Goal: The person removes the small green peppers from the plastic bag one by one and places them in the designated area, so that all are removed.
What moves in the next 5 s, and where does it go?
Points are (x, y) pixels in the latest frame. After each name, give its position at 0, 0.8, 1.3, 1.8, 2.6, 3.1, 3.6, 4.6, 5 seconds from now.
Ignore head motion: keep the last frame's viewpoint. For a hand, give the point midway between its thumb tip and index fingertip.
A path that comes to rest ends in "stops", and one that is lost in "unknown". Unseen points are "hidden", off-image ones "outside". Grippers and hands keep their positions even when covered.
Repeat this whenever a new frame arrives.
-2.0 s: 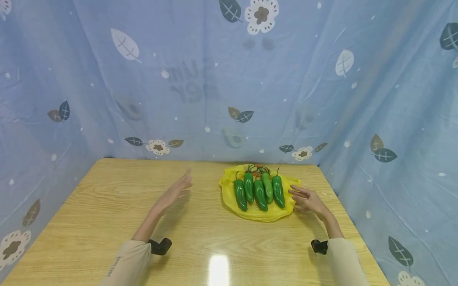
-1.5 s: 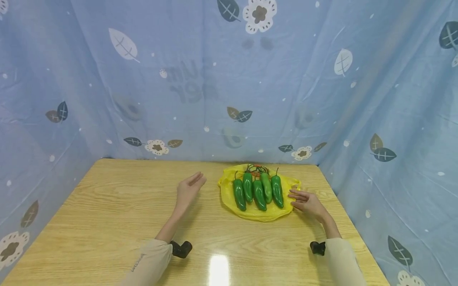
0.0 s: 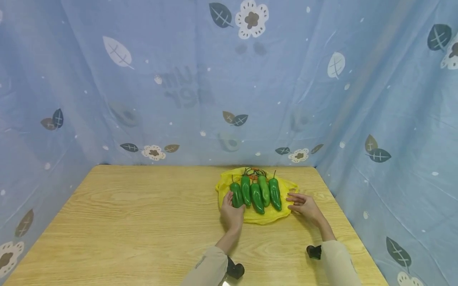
small green pepper: (237, 196) (236, 192) (235, 192) (232, 192) (228, 185) (214, 179) (197, 177) stops
left hand: (239, 199) (238, 197) (235, 196) (232, 197) (228, 190) (215, 183) (197, 182) (198, 182) (201, 183)

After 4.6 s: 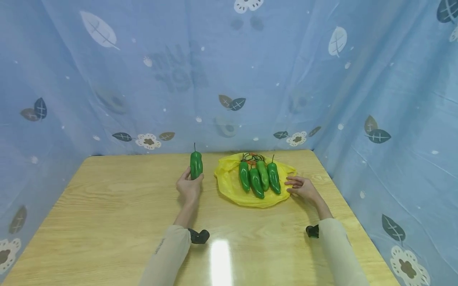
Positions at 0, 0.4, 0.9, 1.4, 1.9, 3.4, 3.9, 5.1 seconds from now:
small green pepper: (196, 167) (199, 167) (199, 169) (199, 169) (201, 171) (203, 172) stops
left hand: (196, 171) (199, 172) (200, 173) (200, 173) (202, 176) (201, 175) (197, 170) (226, 178)

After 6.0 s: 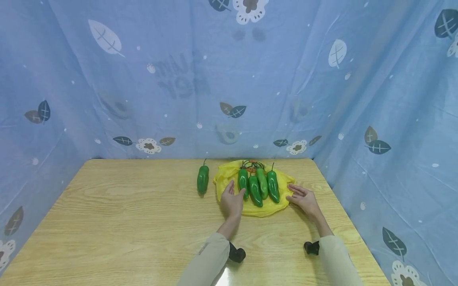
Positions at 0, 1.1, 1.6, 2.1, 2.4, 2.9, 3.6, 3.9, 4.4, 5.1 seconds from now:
small green pepper: (243, 183) (243, 182) (242, 182) (240, 181) (241, 180) (236, 172) (223, 169) (217, 167) (204, 164) (182, 168)
left hand: (240, 185) (244, 187) (243, 187) (241, 187) (241, 186) (237, 179) (223, 175) (217, 174) (203, 171) (181, 174)

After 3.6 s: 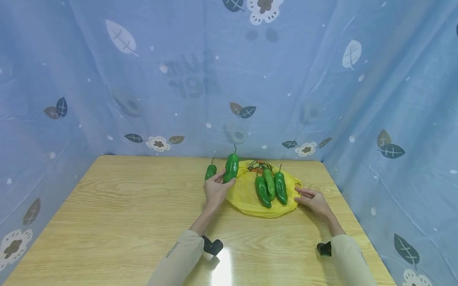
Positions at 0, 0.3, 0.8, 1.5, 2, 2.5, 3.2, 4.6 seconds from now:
small green pepper: (231, 168) (225, 167) (212, 164) (191, 166) (190, 171) (195, 173) (197, 170) (199, 175)
left hand: (231, 175) (225, 173) (212, 170) (190, 173) (190, 177) (194, 179) (197, 176) (198, 181)

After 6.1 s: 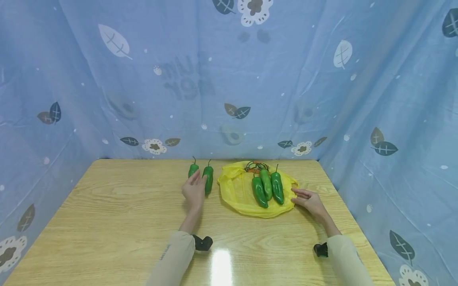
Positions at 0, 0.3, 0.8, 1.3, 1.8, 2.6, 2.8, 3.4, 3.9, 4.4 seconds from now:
small green pepper: (259, 192) (259, 192) (259, 192) (259, 192) (259, 192) (257, 190) (258, 194) (255, 191) (251, 187) (251, 186)
left hand: (202, 173) (213, 175) (226, 177) (241, 178) (258, 182) (259, 193) (260, 194) (257, 193) stops

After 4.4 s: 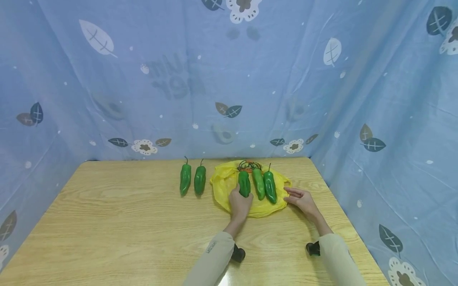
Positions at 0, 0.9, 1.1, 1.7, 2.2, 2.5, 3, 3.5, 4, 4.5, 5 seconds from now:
small green pepper: (244, 185) (240, 179) (237, 179) (218, 185) (203, 201) (194, 214) (196, 219) (198, 219) (196, 217) (197, 216) (202, 223)
left hand: (249, 192) (241, 185) (239, 186) (220, 192) (203, 208) (195, 221) (197, 227) (197, 236) (195, 233) (196, 229) (211, 193)

